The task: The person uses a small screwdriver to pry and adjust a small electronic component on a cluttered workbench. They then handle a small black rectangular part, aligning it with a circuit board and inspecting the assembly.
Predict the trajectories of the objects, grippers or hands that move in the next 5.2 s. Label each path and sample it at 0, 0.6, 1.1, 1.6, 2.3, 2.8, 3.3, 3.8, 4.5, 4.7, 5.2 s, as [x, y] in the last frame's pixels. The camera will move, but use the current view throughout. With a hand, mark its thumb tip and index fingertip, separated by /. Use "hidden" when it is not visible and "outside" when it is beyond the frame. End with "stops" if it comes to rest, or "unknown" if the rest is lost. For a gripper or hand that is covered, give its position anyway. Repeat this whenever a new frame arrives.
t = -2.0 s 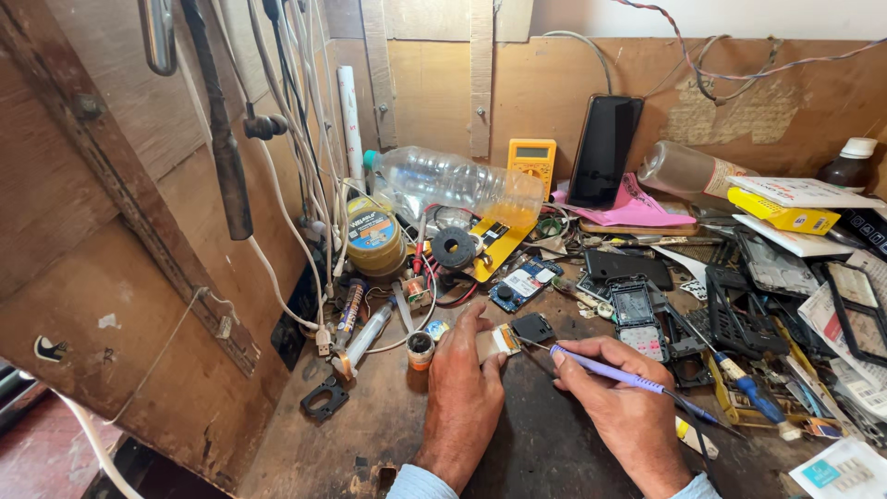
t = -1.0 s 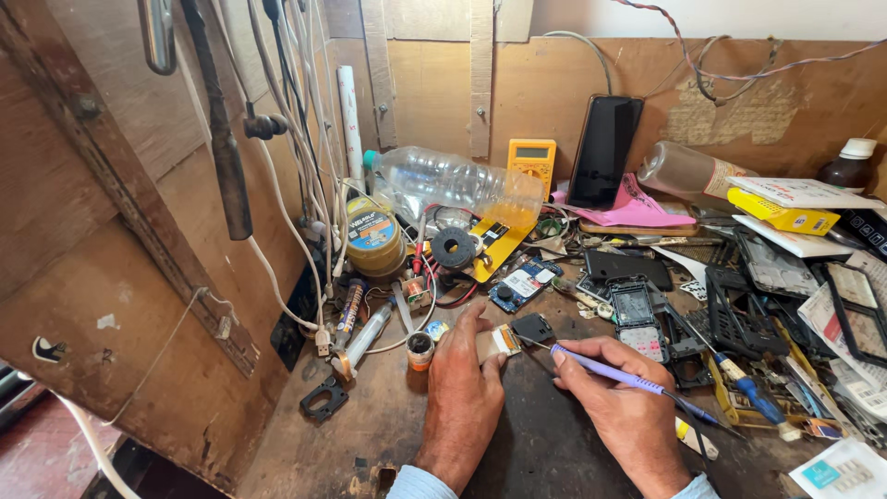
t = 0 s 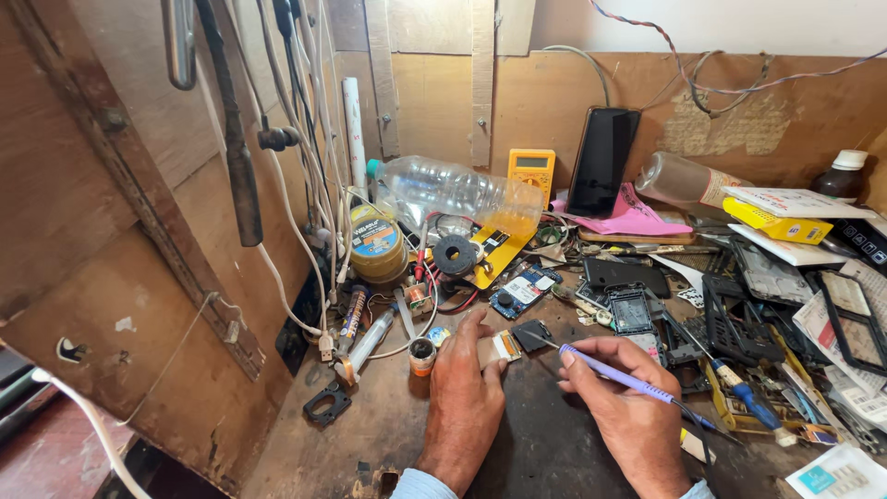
purple soldering iron: [615, 376] [646, 408] [675, 438] [605, 359] stops
phone circuit board with screen: [506, 345] [507, 350] [506, 337] [492, 324] stops
left hand: [499, 365]/[480, 311] [497, 368]/[479, 313] [496, 355]/[481, 303] [486, 342]/[468, 292] [489, 334]/[471, 281] [493, 338]/[474, 286] stops
right hand: [572, 359]/[572, 348] [670, 452]/[667, 436] [670, 414]/[661, 390] [564, 346]/[559, 339] stops

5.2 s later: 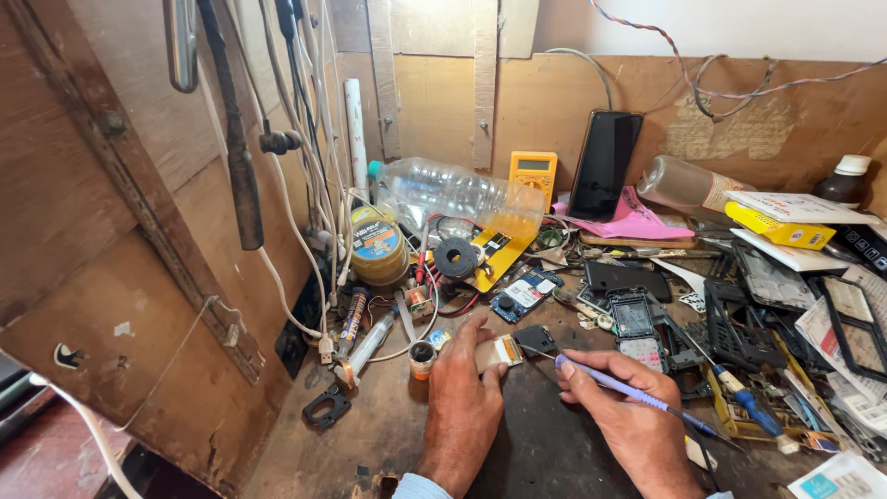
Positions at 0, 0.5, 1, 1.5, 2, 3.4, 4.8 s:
purple soldering iron: [611, 383] [606, 383] [613, 381] outside outside hidden hidden
phone circuit board with screen: [507, 349] [506, 350] [506, 350] [520, 352] [504, 365] [508, 371] [532, 353]
left hand: [500, 368]/[482, 314] [500, 370]/[482, 314] [500, 367]/[482, 313] [510, 373]/[493, 321] [497, 385]/[477, 330] [468, 393]/[487, 364] [520, 460]/[511, 415]
right hand: [574, 371]/[566, 359] [568, 374]/[561, 359] [576, 367]/[570, 354] outside/[876, 388] outside [884, 440]/[868, 449] unknown

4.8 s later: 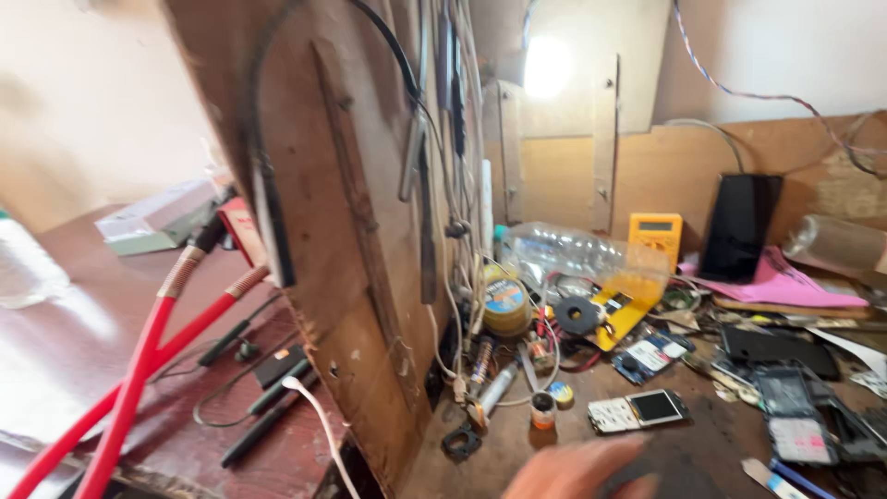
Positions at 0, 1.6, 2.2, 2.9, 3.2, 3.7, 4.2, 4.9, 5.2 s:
phone circuit board with screen: [636, 410] [636, 410] [636, 410] [676, 374] [679, 373] [679, 367] [669, 354] [684, 375] [691, 374]
black rectangular phone battery: hidden hidden [701, 457] [766, 442] [782, 444] [780, 449] [794, 457] [788, 407] [779, 408]
left hand: [628, 475]/[619, 431] [248, 338]/[236, 314] [666, 462]/[668, 444] [674, 392]/[675, 364] [678, 387]/[678, 369] [681, 380]/[684, 360] [675, 353]/[673, 347] [664, 353]/[694, 359] [670, 353]/[694, 351]

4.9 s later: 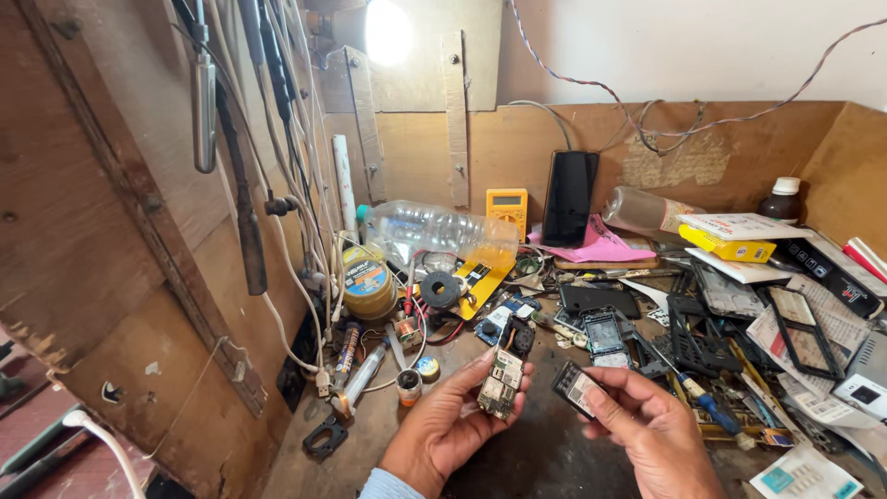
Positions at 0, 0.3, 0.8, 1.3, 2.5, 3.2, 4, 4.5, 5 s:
phone circuit board with screen: [506, 371] [511, 369] [510, 343] [512, 332] [523, 330] [526, 329] [527, 324] [532, 329] [514, 319]
black rectangular phone battery: [581, 390] [573, 392] [552, 354] [558, 345] [602, 329] [599, 329] [619, 319] [625, 345] [552, 346]
left hand: [485, 356]/[512, 357] [491, 355]/[512, 350] [489, 331]/[512, 328] [492, 321]/[513, 320] [501, 325]/[520, 322] [504, 324]/[522, 322] [520, 324]/[528, 319] [523, 349]/[522, 339] [563, 341]/[566, 346]
right hand: [593, 396]/[584, 379] [586, 393]/[571, 372] [566, 346]/[547, 331] [570, 340]/[552, 323] [613, 334]/[589, 326] [613, 335]/[590, 328] [634, 330]/[621, 334] [649, 355]/[635, 357] [584, 367]/[573, 365]

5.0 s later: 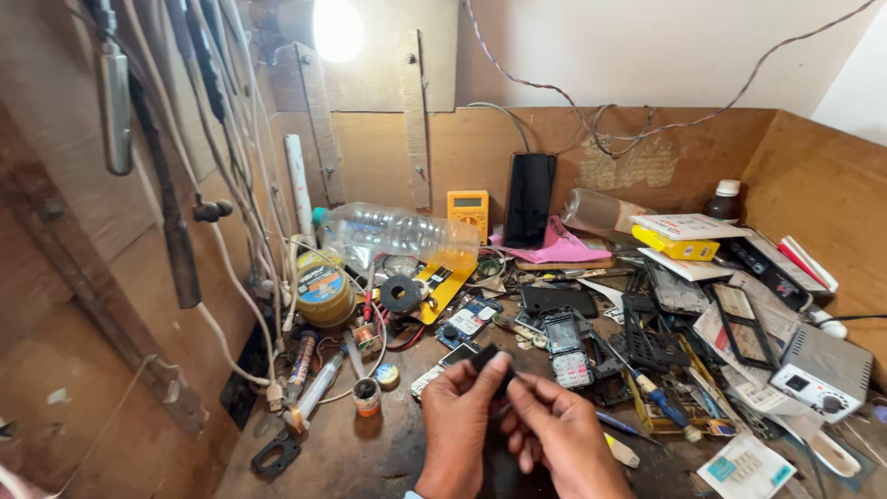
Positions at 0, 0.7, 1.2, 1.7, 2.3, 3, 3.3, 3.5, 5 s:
small blue screwdriver: hidden [581, 399] [598, 318] [547, 348] [543, 359] stops
left hand: [502, 364]/[507, 368] [495, 383]/[498, 372] [488, 366]/[492, 352] stops
right hand: [526, 388]/[517, 386] [606, 412]/[620, 411] [590, 341]/[583, 343] [508, 357]/[508, 348] [505, 365]/[504, 357] stops

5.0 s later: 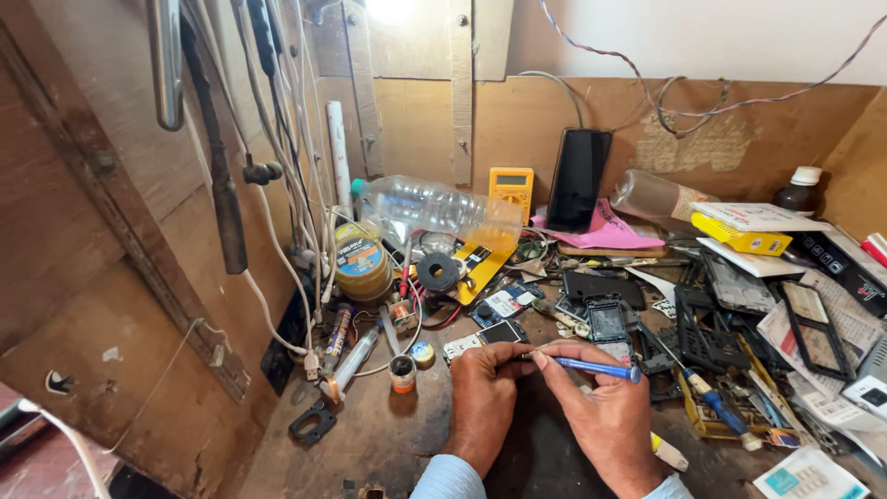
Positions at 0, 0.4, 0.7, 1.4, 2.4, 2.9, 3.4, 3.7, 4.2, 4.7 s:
small blue screwdriver: [589, 366] [589, 367] [590, 362] [590, 364] [590, 363] [588, 365] [623, 355] [607, 353] [596, 369] [593, 364]
right hand: [542, 363]/[544, 354] [541, 362]/[543, 352] [542, 360]/[542, 351] [542, 360]/[543, 349] [541, 360]/[541, 353] [541, 360]/[542, 352] [572, 355]/[571, 347] [568, 354]/[565, 341] [553, 364]/[552, 354] [552, 363]/[550, 352]

